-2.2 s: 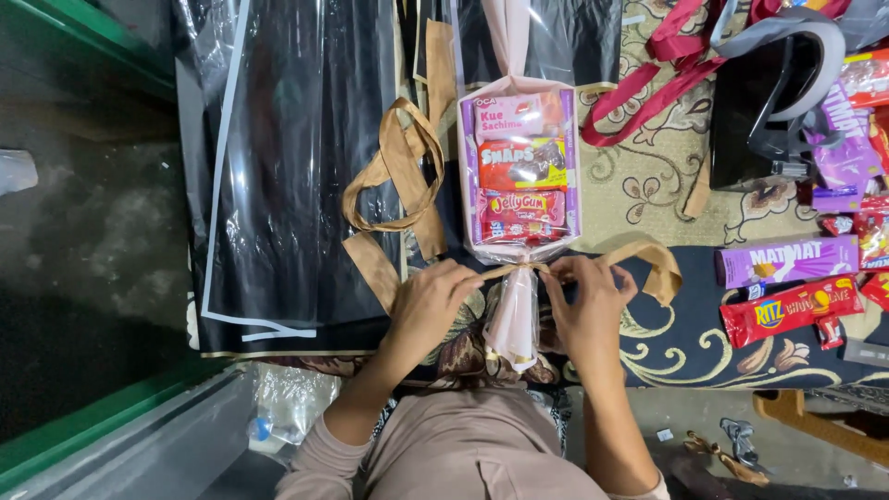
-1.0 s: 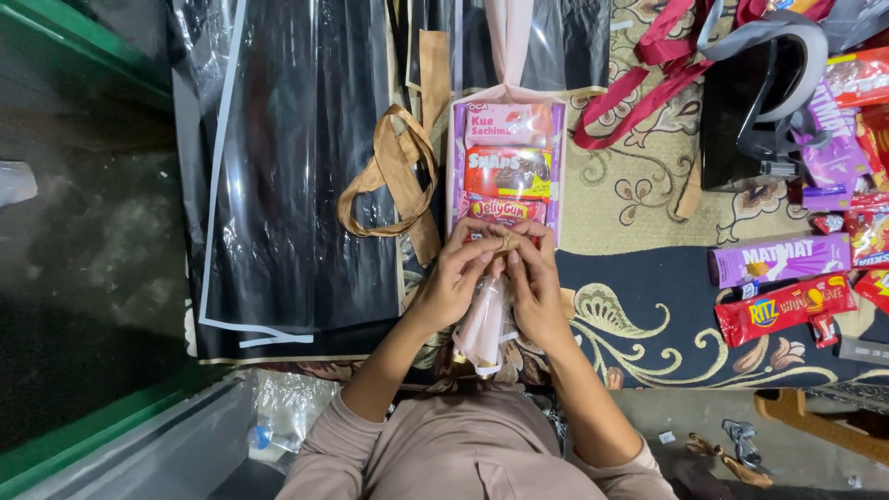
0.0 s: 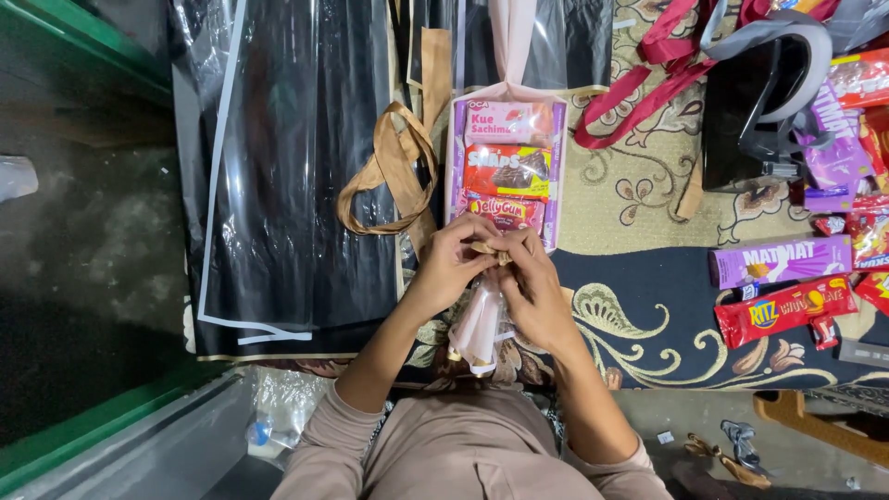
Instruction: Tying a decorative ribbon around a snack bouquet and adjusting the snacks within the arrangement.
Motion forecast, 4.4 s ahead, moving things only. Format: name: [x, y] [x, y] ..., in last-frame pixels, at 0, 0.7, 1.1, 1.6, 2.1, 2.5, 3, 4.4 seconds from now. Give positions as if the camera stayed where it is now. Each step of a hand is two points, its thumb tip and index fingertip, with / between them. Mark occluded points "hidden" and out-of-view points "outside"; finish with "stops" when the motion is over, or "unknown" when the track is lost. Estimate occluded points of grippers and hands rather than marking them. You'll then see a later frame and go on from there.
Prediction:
gold satin ribbon: [495, 251] [503, 245] [498, 255] [486, 259] [489, 287] [504, 273] [500, 255] [505, 253]
left hand: [504, 256]/[503, 242] [500, 251]/[498, 231] [476, 258]/[482, 249] [488, 270]/[486, 257] [502, 264]/[507, 248] [456, 246]/[457, 247] [407, 240]/[402, 243] [426, 233]/[428, 216]
right hand: [506, 270]/[487, 247] [506, 251]/[507, 235] [510, 263]/[540, 200] [484, 221]/[456, 184] [488, 290]/[494, 286] [568, 238]/[562, 231] [623, 235]/[609, 234] [657, 219]/[670, 193]

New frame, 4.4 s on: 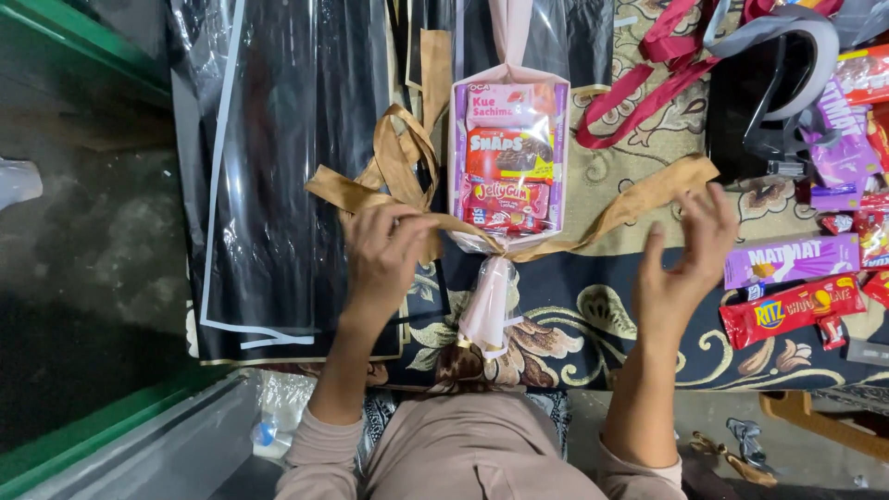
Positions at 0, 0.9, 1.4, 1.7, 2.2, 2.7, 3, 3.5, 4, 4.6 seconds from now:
left hand: [427, 234]/[429, 218] [473, 251]/[466, 254] [468, 259]/[463, 260] [496, 253]/[492, 255] [481, 248]/[466, 257] [473, 256]/[462, 260] [484, 268]/[474, 267] [478, 277]/[467, 274] [479, 233]/[486, 265] [495, 246]/[515, 246]
right hand: [662, 220]/[675, 193] [538, 263]/[546, 263] [537, 255]/[542, 253] [517, 258]/[522, 255] [521, 240]/[532, 243] [518, 249]/[535, 253] [531, 253]/[543, 256] [544, 275]/[560, 279] [551, 257]/[558, 278] [562, 280]/[559, 292]

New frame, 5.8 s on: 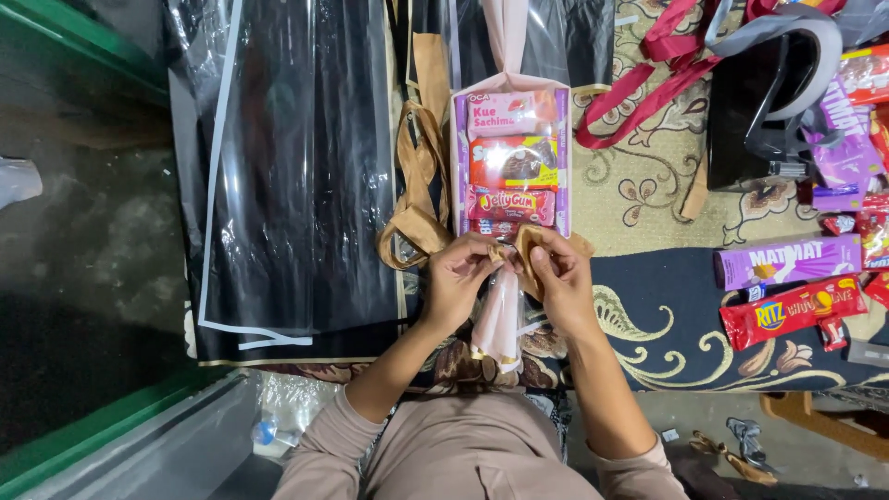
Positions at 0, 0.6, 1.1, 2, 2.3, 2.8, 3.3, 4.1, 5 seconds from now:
left hand: [507, 257]/[507, 257] [507, 252]/[510, 258] [509, 263]/[505, 232] [506, 253]/[508, 263] [500, 248]/[506, 254] [504, 257]/[496, 258] [500, 253]/[496, 253] [411, 243]/[410, 221] [483, 179]/[490, 158]
right hand: [531, 245]/[522, 229] [520, 257]/[514, 226] [508, 252]/[505, 235] [507, 233]/[521, 233] [510, 246]/[511, 255] [506, 283]/[505, 264] [526, 255]/[539, 255] [549, 283]/[573, 244] [556, 193]/[534, 183]

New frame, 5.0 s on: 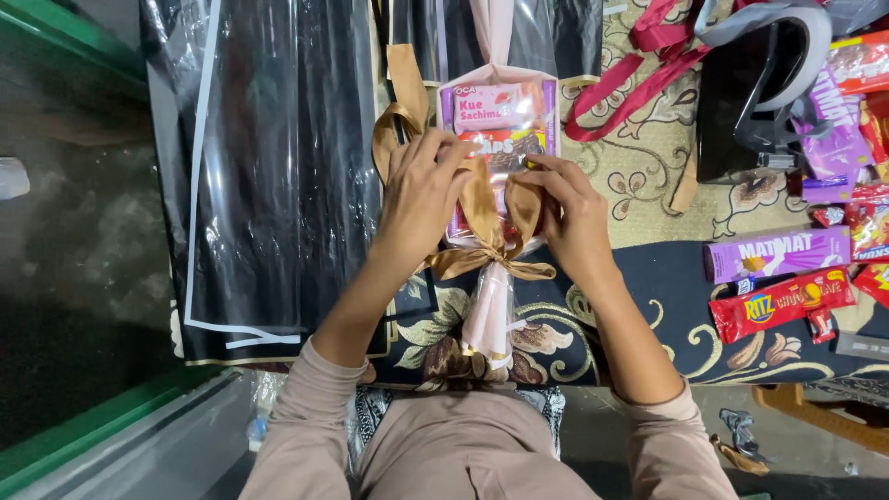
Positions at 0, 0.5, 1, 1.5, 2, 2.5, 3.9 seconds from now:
gold satin ribbon: [497, 253] [515, 249] [507, 255] [504, 250] [517, 231] [528, 247] [518, 255]
left hand: [469, 174]/[475, 153] [515, 259]/[526, 245] [496, 240]/[499, 232] [488, 252]/[496, 252] [529, 260]/[515, 245] [521, 246]/[519, 246] [506, 254]/[502, 252]
right hand: [543, 188]/[520, 178] [522, 251]/[564, 220] [551, 259]/[553, 269] [557, 255]/[560, 252] [539, 257]/[534, 261] [555, 252]/[532, 257] [513, 270]/[518, 288]

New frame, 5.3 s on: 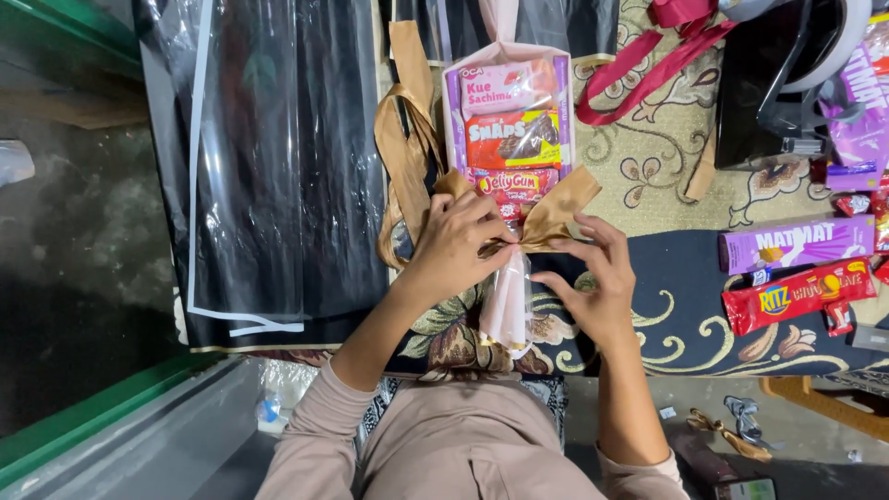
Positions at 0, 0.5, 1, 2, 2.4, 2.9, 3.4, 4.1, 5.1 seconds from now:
left hand: [509, 247]/[504, 244] [508, 249]/[503, 244] [497, 269]/[464, 255] [457, 272]/[447, 272] [523, 242]/[523, 237] [511, 230]/[519, 229] [505, 229]/[515, 231] [510, 239]/[518, 240] [567, 230]/[562, 231]
right hand: [532, 269]/[557, 239] [548, 248]/[566, 254] [601, 234]/[574, 263] [559, 231]/[551, 248] [550, 232]/[555, 237] [557, 227]/[563, 234] [562, 232]/[570, 227] [588, 234]/[588, 224] [563, 244]/[568, 246]

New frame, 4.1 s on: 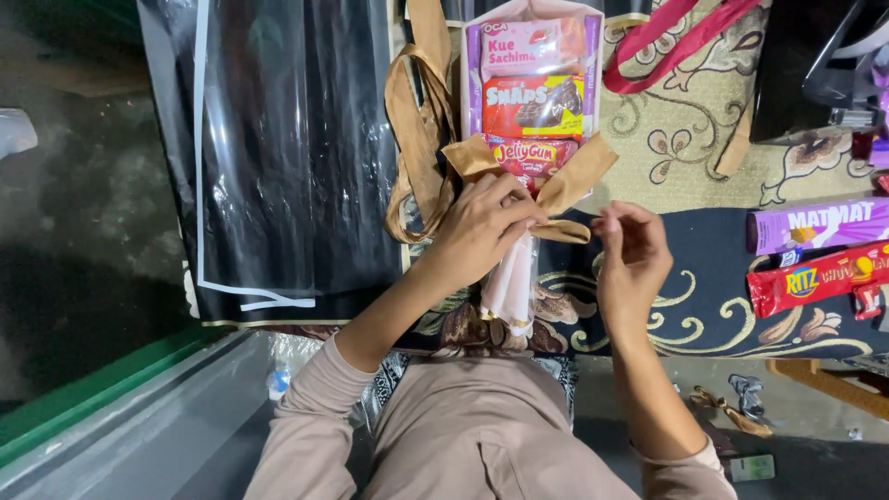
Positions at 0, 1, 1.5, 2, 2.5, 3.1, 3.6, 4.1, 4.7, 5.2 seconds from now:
pink wrapped snack bouquet: [532, 114] [532, 114] [532, 114] [532, 114] [532, 114] [532, 114] [531, 136] [536, 137] [549, 145] [559, 139]
gold satin ribbon: [542, 215] [528, 224] [555, 229] [536, 220] [538, 213] [526, 217] [499, 230] [507, 234] [502, 254] [538, 13]
left hand: [528, 221]/[536, 222] [588, 212]/[583, 213] [587, 206]/[576, 210] [524, 228]/[520, 218] [515, 221]/[519, 222] [496, 187]/[476, 139] [475, 190]/[451, 155] [513, 290]/[468, 276] [480, 283]/[469, 257] outside
right hand: [609, 217]/[610, 206] [583, 227]/[588, 229] [585, 238]/[589, 246] [542, 233]/[553, 231] [553, 221]/[560, 230] [591, 174]/[614, 165] [577, 189]/[588, 157] [623, 61]/outside [620, 45]/[582, 9] [543, 252]/[640, 188]

